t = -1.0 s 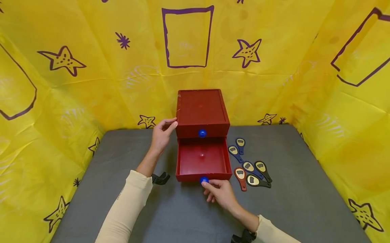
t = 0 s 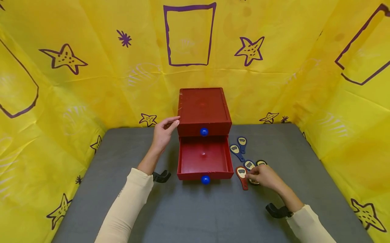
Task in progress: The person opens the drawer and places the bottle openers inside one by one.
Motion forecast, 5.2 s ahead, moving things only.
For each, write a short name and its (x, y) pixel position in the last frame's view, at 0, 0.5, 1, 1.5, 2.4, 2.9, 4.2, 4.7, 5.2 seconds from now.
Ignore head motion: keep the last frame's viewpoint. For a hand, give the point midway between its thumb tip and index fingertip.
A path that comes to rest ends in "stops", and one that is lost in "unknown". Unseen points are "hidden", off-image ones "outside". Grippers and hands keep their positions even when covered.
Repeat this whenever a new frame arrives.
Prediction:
black bottle opener: (261, 163) (261, 163) (264, 167) (266, 166) (249, 142) (222, 144) (194, 164) stops
right hand: (247, 181) (268, 178) (269, 178) (271, 176) (255, 153) (229, 154) (199, 167) (226, 146) (242, 155)

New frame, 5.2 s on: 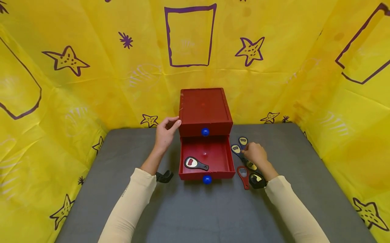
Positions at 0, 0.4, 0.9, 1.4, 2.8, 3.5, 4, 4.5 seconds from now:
blue bottle opener: (238, 152) (237, 151) (237, 152) (239, 146) (240, 120) (214, 134) (202, 148) (201, 150)
right hand: (243, 155) (241, 158) (242, 160) (243, 154) (244, 131) (220, 144) (208, 155) (206, 157)

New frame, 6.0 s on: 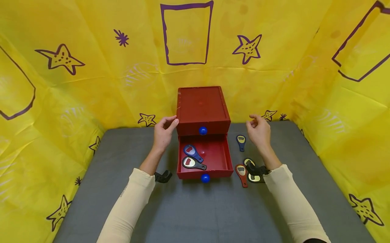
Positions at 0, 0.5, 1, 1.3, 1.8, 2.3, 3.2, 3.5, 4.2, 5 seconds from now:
blue bottle opener: (241, 142) (241, 140) (239, 141) (237, 141) (244, 127) (245, 115) (240, 112) (233, 115) (209, 140) (207, 148)
right hand: (247, 120) (240, 147) (242, 147) (240, 148) (246, 134) (248, 123) (244, 120) (239, 125) (216, 148) (212, 155)

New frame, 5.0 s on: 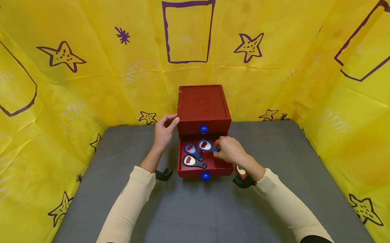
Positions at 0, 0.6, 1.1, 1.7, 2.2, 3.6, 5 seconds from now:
red middle drawer with blue knob: (205, 157) (205, 157) (205, 157) (205, 157) (205, 157) (206, 151) (204, 139)
right hand: (212, 153) (211, 153) (211, 156) (206, 163) (208, 182) (203, 170) (201, 148)

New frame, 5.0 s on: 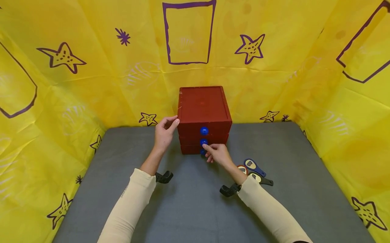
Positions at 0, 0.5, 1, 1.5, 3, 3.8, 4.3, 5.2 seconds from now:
red bottom drawer with blue knob: (202, 150) (204, 150) (203, 152) (204, 162) (204, 165) stops
black bottle opener: (261, 180) (261, 180) (261, 180) (261, 180) (261, 180) (257, 180) (258, 180) (257, 169)
right hand: (202, 149) (202, 156) (200, 160) (201, 179) (241, 174) (266, 187) (267, 187) (265, 177)

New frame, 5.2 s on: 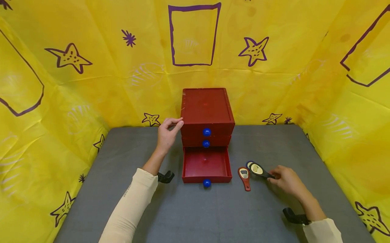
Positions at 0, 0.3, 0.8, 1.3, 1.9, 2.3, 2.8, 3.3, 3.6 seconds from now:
black bottle opener: (260, 171) (252, 163) (227, 157) (204, 160) (196, 166) stops
right hand: (268, 179) (260, 171) (234, 165) (211, 165) (203, 171) (203, 173) (217, 160) (249, 164) (259, 173)

